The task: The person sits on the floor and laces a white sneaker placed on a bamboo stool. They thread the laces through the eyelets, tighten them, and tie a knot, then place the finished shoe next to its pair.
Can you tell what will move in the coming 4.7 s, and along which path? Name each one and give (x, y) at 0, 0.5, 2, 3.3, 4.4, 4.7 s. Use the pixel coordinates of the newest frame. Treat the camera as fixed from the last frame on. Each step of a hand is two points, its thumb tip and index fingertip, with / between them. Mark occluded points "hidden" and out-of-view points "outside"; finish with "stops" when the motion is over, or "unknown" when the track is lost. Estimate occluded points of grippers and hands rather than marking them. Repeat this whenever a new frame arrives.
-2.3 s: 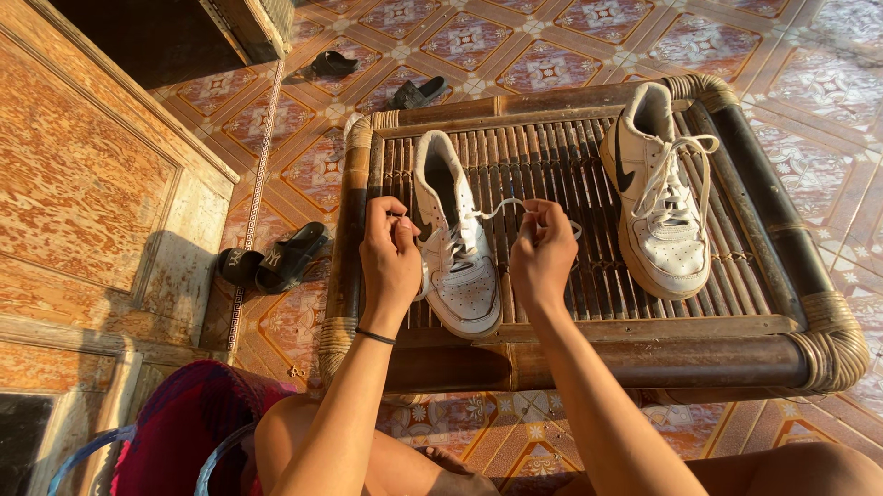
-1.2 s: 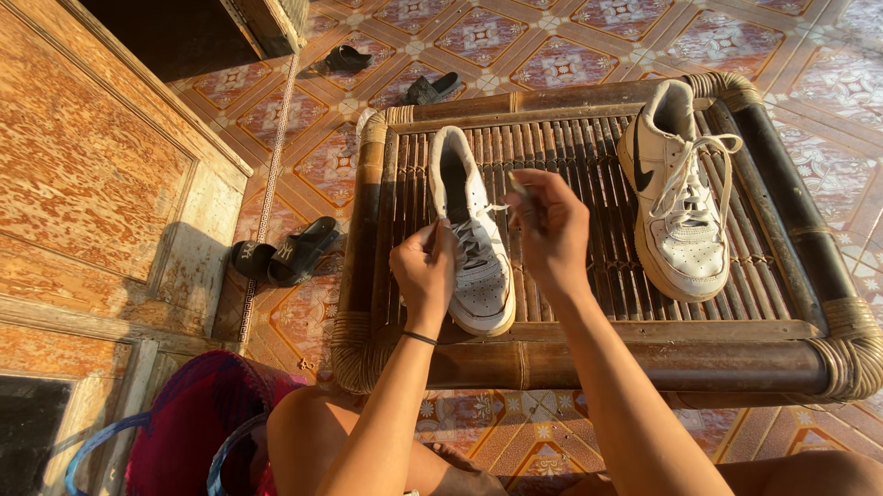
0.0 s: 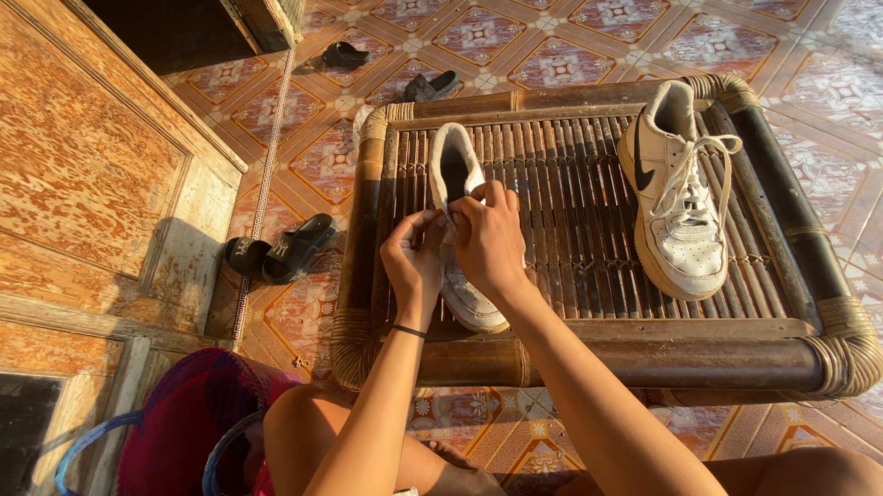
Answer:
white shoelace: (451, 223) (476, 232) (456, 229) (483, 228) (468, 215) (468, 226)
left hand: (440, 221)/(440, 213) (429, 219)/(415, 191) (432, 235)/(425, 232) (485, 189)/(471, 198) (418, 194)/(440, 201) (417, 192)/(441, 203)
right hand: (460, 212)/(454, 204) (458, 251)/(507, 193) (474, 205)/(492, 223) (494, 202)/(493, 207) (554, 202)/(564, 167) (502, 198)/(503, 201)

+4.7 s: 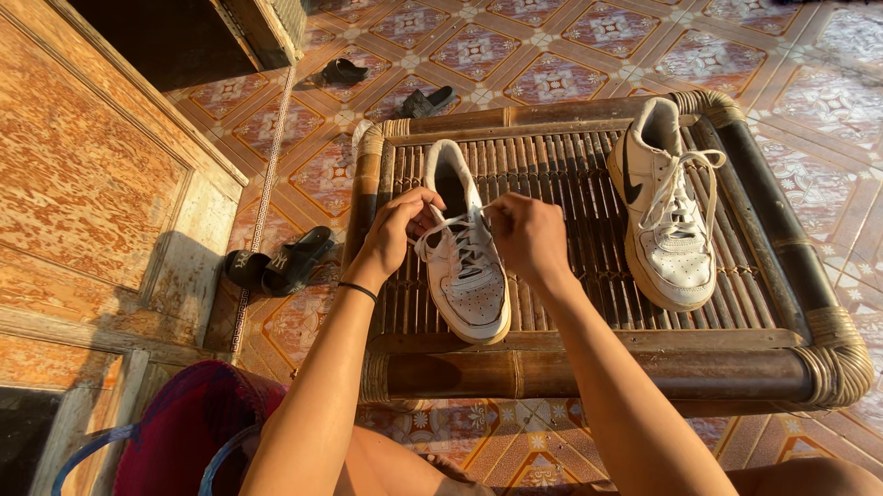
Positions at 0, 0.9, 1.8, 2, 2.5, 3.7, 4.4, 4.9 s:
white shoelace: (466, 234) (465, 239) (457, 251) (463, 246) (472, 234) (477, 234) (477, 236) (479, 228)
left hand: (416, 202)/(439, 212) (379, 229)/(383, 194) (366, 272)/(368, 258) (360, 256)/(373, 247) (463, 220)/(462, 222) (443, 193)/(447, 206) (430, 196)/(438, 215) (448, 211)/(444, 213)
right hand: (498, 207)/(500, 210) (498, 230)/(499, 225) (467, 214)/(481, 216) (482, 206)/(479, 211) (483, 213)/(479, 213) (508, 182)/(496, 185) (505, 198)/(512, 189) (523, 192)/(527, 180)

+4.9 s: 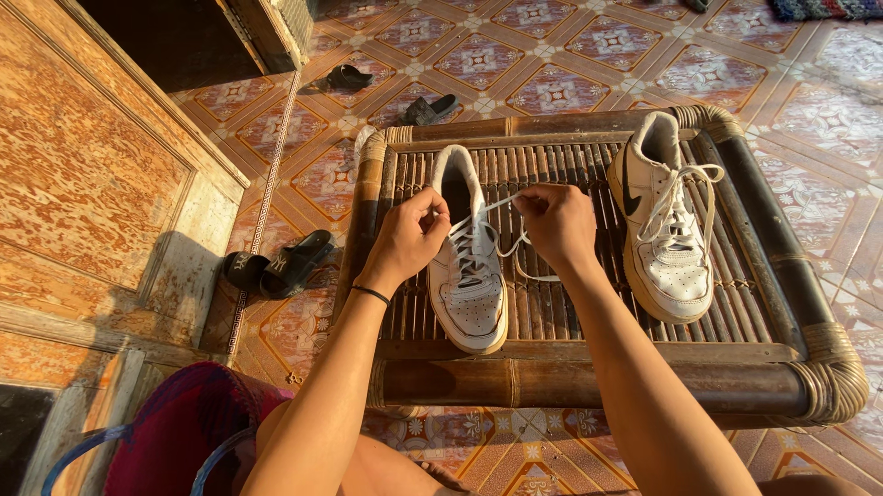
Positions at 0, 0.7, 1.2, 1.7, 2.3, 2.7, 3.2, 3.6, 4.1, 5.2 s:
white shoelace: (477, 231) (478, 235) (480, 236) (461, 243) (459, 258) (482, 216) (481, 231) (481, 236) (472, 231) (472, 234)
left hand: (447, 214)/(443, 216) (450, 216)/(447, 217) (442, 214)/(435, 227) (432, 215)/(440, 226) (431, 215)/(439, 220) (436, 221)/(438, 210) (418, 216)/(424, 216) (432, 222)/(431, 226) (327, 223)/(339, 221) (399, 243)/(393, 238)
right hand: (522, 197)/(526, 185) (542, 227)/(534, 232) (559, 208)/(548, 213) (454, 202)/(456, 199) (448, 213)/(452, 213) (458, 219)/(454, 207) (463, 270)/(532, 224) (464, 271)/(542, 233) (466, 272)/(541, 235) (477, 271)/(511, 251)

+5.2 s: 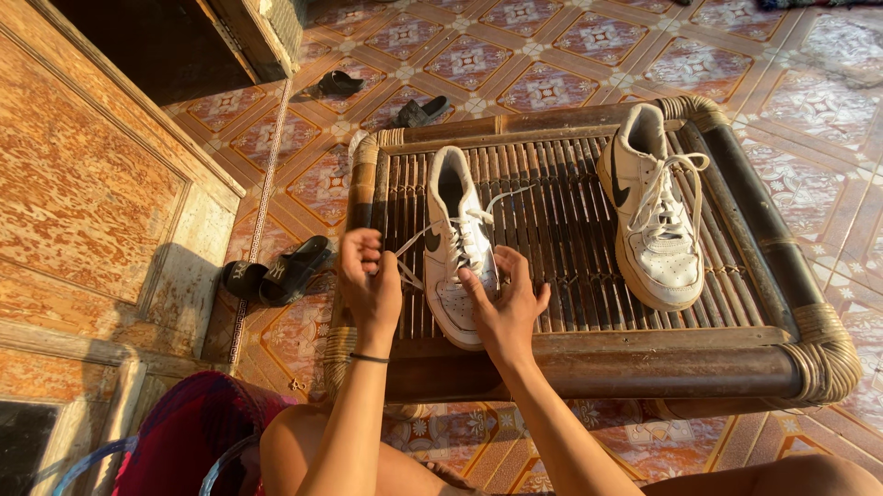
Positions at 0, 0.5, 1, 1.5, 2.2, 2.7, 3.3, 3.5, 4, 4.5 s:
white shoelace: (461, 233) (462, 232) (456, 228) (456, 219) (452, 219) (441, 223) (444, 225) (443, 234) (448, 233) (453, 232)
left hand: (388, 244)/(382, 240) (416, 210)/(430, 211) (394, 214)/(407, 205) (432, 215)/(448, 197) (443, 229)/(431, 196) (436, 221)/(428, 219) (448, 231)/(443, 218) (421, 249)/(426, 257) (374, 252)/(376, 274) (438, 261)/(431, 266)
right hand: (466, 269)/(501, 248) (475, 202)/(468, 212) (509, 202)/(498, 207) (462, 215)/(457, 204) (457, 213)/(450, 206) (455, 218)/(452, 210) (452, 213)/(450, 225) (450, 232)/(446, 226) (484, 213)/(503, 208) (491, 226)/(518, 222)

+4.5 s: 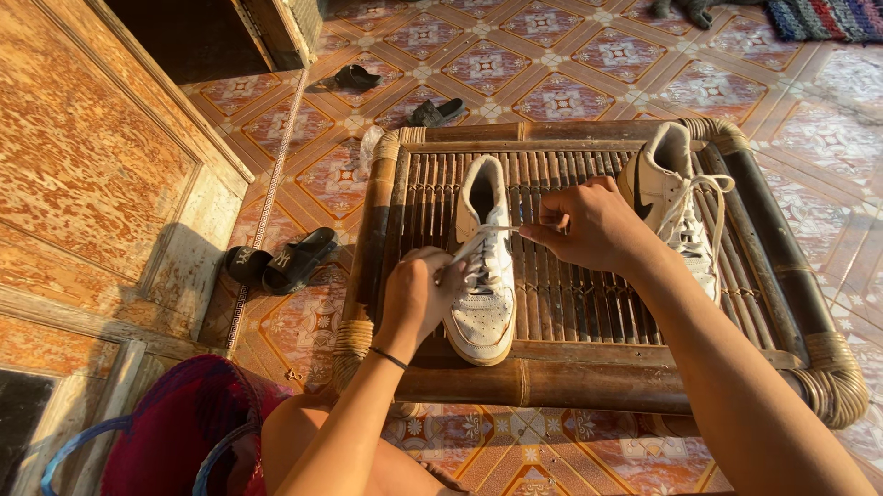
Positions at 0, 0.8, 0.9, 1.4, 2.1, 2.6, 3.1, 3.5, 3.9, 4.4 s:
left hand: (466, 266)/(457, 270) (400, 234)/(404, 263) (389, 230)/(394, 257) (451, 237)/(447, 270) (454, 220)/(463, 219) (456, 214)/(464, 212) (465, 226)/(477, 209) (477, 221)/(480, 210) (478, 226)/(460, 208) (476, 227)/(457, 224)
right hand: (526, 235)/(552, 234) (569, 222)/(588, 220) (585, 218)/(607, 234) (525, 241)/(529, 217) (538, 199)/(524, 210) (515, 215)/(521, 206) (480, 241)/(469, 238) (491, 239)/(479, 233) (491, 216)/(491, 208) (499, 228)/(492, 218)

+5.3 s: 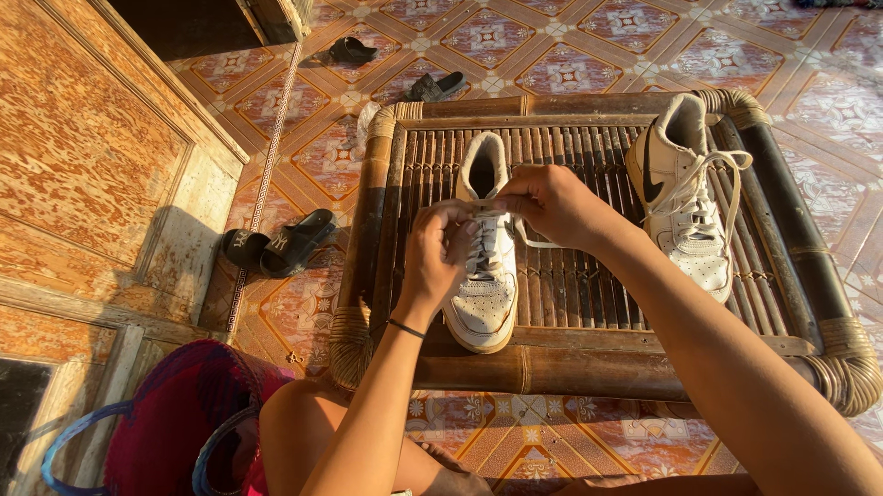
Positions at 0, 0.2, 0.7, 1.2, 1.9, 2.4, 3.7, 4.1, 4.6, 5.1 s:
white shoelace: (487, 220) (486, 218) (490, 226) (504, 228) (490, 229) (491, 222) (494, 221) (492, 221) (488, 227) (489, 231)
left hand: (471, 221)/(468, 219) (426, 234)/(420, 237) (427, 239)/(420, 240) (497, 207)/(492, 207) (432, 219)/(443, 243) (465, 228)/(461, 204) (485, 220)/(477, 160) (486, 226)/(476, 161) (483, 223)/(472, 207) (482, 236)/(482, 230)
right hand: (503, 204)/(501, 202) (529, 193)/(527, 192) (531, 200)/(534, 203) (545, 225)/(545, 229) (536, 193)/(524, 201) (525, 199)/(520, 182) (494, 207)/(494, 203) (494, 207)/(498, 197) (498, 226)/(490, 219) (498, 216)/(487, 228)

